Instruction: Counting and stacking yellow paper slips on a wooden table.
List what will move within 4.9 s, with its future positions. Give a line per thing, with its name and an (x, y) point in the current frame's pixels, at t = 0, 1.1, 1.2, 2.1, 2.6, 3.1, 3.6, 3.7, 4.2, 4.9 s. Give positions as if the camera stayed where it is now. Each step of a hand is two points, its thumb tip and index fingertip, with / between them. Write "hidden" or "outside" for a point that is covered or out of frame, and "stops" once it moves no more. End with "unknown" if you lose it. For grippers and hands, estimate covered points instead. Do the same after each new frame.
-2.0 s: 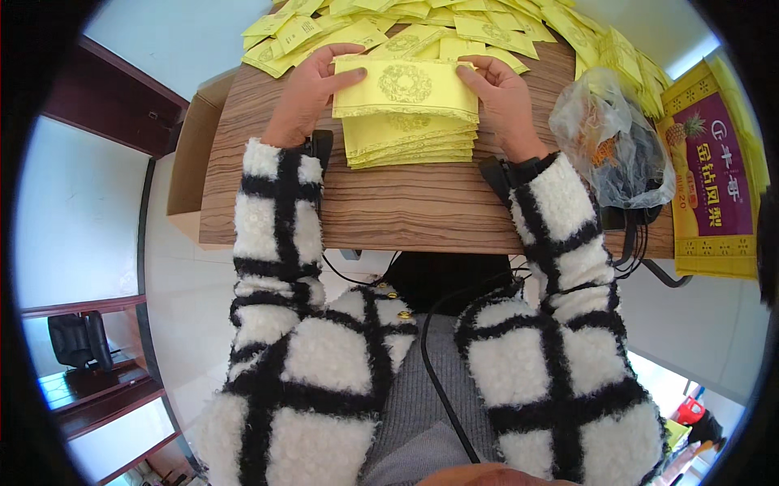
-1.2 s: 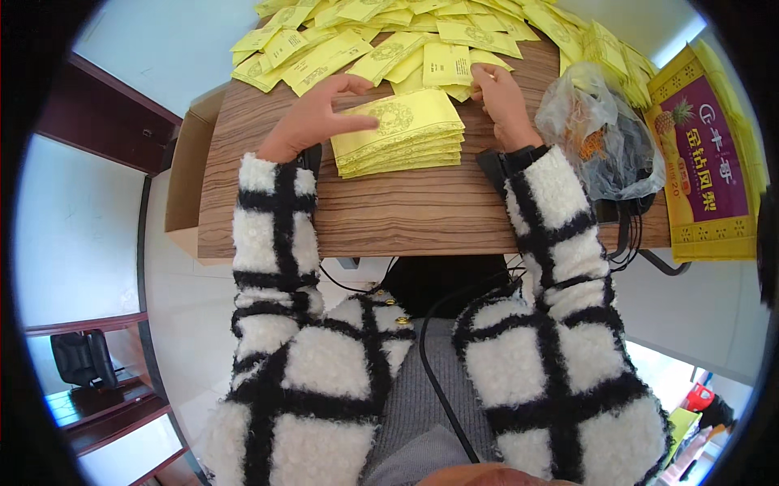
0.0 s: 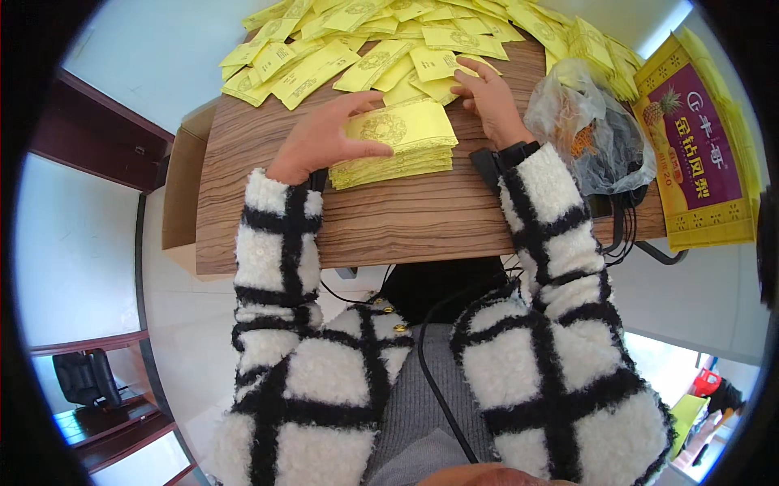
yellow paper slip: (436, 63) (419, 39) (408, 44) (361, 65) (382, 84) (385, 111) (389, 126) stops
left hand: (383, 148)/(378, 98) (361, 98)/(355, 83) (361, 99)/(352, 80) (323, 66)/(335, 64) (335, 80)/(341, 71) (351, 100)/(352, 92) (356, 116)/(352, 115) (356, 117)/(351, 116) (353, 109)/(352, 107) (356, 112)/(358, 114)
right hand: (456, 73)/(457, 63) (455, 53)/(440, 42) (445, 57)/(431, 42) (427, 71)/(427, 54) (433, 79)/(429, 60) (423, 89)/(418, 75) (421, 101)/(424, 93) (426, 93)/(431, 89) (467, 80)/(474, 75) (445, 79)/(440, 80)

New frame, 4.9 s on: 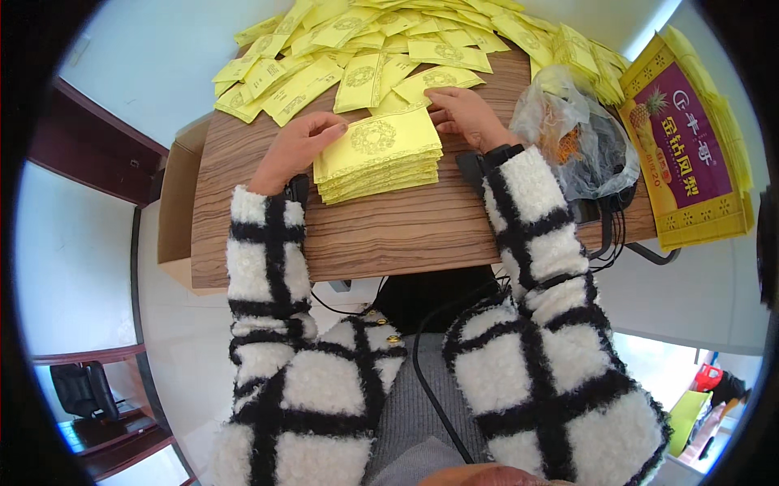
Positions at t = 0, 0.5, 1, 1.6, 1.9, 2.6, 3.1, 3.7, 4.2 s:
yellow paper slip: (438, 83) (431, 86) (378, 104) (372, 127) (374, 136) stops
yellow paper slip: (394, 103) (394, 103) (394, 103) (394, 103) (394, 103) (394, 103) (411, 100) (386, 104) (376, 106)
left hand: (342, 128)/(344, 130) (338, 125)/(340, 124) (314, 95)/(316, 79) (321, 110)/(322, 106) (330, 126)/(327, 131) (322, 121)/(318, 131) (322, 117)/(319, 122) (321, 113)/(327, 123) (316, 106)/(328, 118)
right hand: (430, 92)/(425, 92) (459, 72)/(464, 69) (447, 95)/(445, 91) (415, 93)/(417, 83) (410, 103)/(411, 94) (443, 87)/(441, 91) (449, 83)/(460, 81) (445, 87)/(443, 89) (428, 94)/(421, 98)

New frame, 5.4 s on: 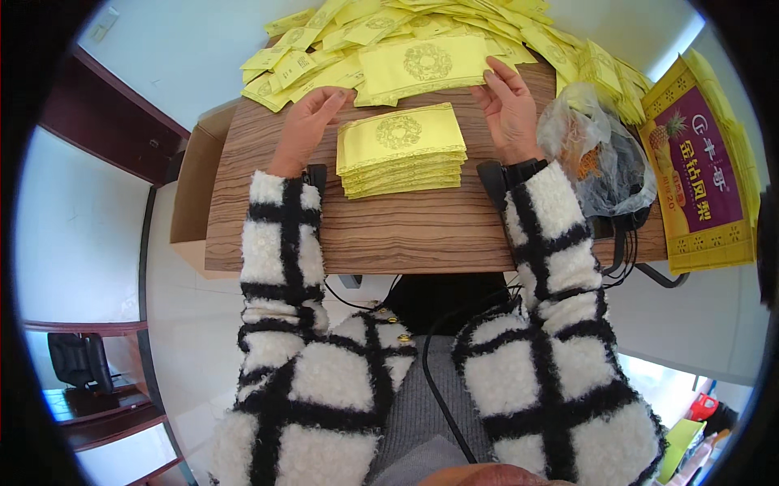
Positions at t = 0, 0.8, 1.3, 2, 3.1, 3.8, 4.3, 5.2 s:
stack of yellow paper slips: (402, 156) (402, 156) (402, 156) (402, 156) (415, 153) (419, 160) (424, 176) (408, 143)
yellow paper slip: (425, 66) (390, 90) (393, 113) (393, 127) (388, 125) hidden hidden hidden
left hand: (339, 94)/(348, 97) (342, 94)/(343, 81) (352, 113)/(356, 94) (358, 131)/(360, 111) (381, 125)/(383, 106) (378, 163)/(386, 145) (374, 189)/(393, 141) (367, 156)/(365, 106)
right hand: (489, 74)/(487, 61) (458, 80)/(457, 67) (451, 90)/(447, 73) (443, 110)/(439, 98) (440, 93)/(440, 95) (428, 94)/(427, 95) stops

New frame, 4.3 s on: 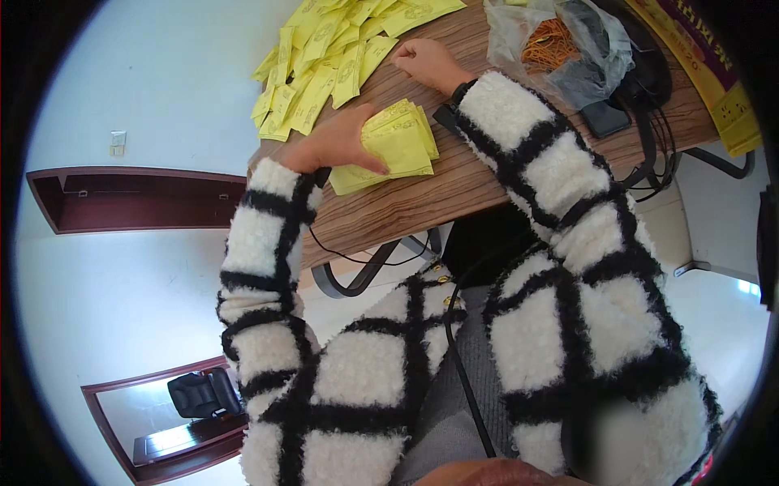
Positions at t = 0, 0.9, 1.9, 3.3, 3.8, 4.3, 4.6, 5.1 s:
stack of yellow paper slips: (382, 146) (365, 122) (337, 99) (315, 96) (315, 99) (320, 99) (320, 98) (286, 106)
left hand: (380, 169)/(382, 117) (368, 142)/(344, 100) (348, 100)/(337, 80) unknown
right hand: (393, 60)/(396, 61) (398, 62)/(400, 63) (394, 64)/(399, 63) (340, 80)/(346, 81) (334, 94)/(342, 82) (328, 107)/(347, 82) (327, 106)/(345, 78) (350, 107)/(362, 107)

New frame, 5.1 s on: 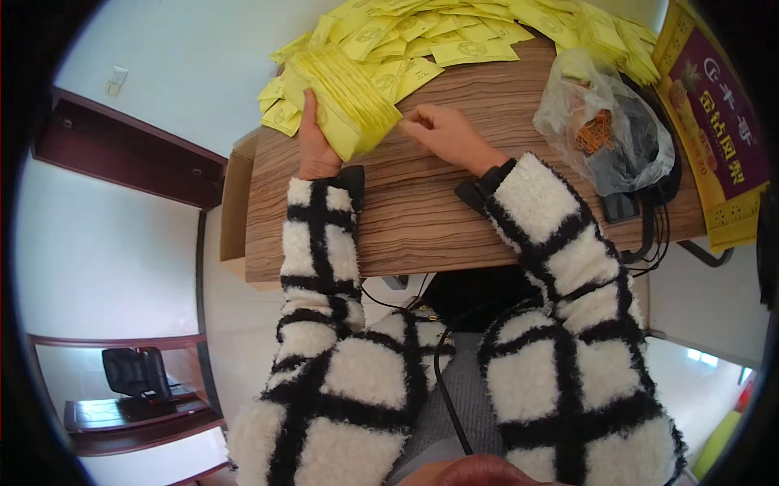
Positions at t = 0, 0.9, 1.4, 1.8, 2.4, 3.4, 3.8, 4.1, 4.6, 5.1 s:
stack of yellow paper slips: (342, 100) (321, 106) (329, 104) (343, 94) (362, 91) (395, 97) (400, 98) (402, 98) (405, 99) (402, 94)
yellow paper slip: (386, 81) (386, 81) (406, 81) (423, 89) (406, 62) (451, 94) (454, 109) hidden hidden hidden
left hand: (306, 92)/(334, 80) (289, 102)/(305, 82) (303, 94)/(318, 78) (311, 84)/(332, 70) (327, 84)/(351, 68) (376, 90)/(390, 78) (382, 88)/(395, 78) (384, 89)/(398, 78) (391, 89)/(404, 78) (414, 101)/(377, 67)
right hand: (401, 124)/(408, 127) (421, 85)/(431, 91) (427, 88)/(434, 83) (462, 80)/(463, 81) (455, 68)/(449, 65) (447, 68)/(448, 76) (437, 75)/(439, 83) (441, 72)/(436, 73) (444, 70)/(438, 76) (418, 82)/(430, 57)

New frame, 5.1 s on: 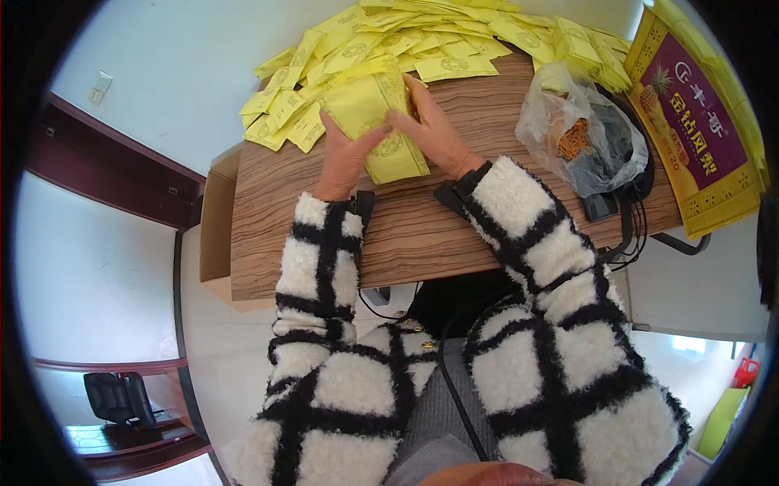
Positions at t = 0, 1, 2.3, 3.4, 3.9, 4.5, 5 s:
stack of yellow paper slips: (375, 119) (381, 123) (382, 121) (388, 130) (362, 120) (348, 111) (354, 111)
left hand: (386, 126)/(351, 94) (402, 156)/(386, 110) (403, 153)/(385, 106) (393, 134)/(390, 104) (367, 119)/(361, 98) (342, 110)/(338, 95) (338, 112)/(349, 98)
right hand: (389, 109)/(400, 83) (377, 147)/(385, 93) (380, 145)/(387, 92) (386, 125)/(385, 105) (560, 119)/(566, 127) (570, 122)/(580, 119) (537, 103)/(544, 104)

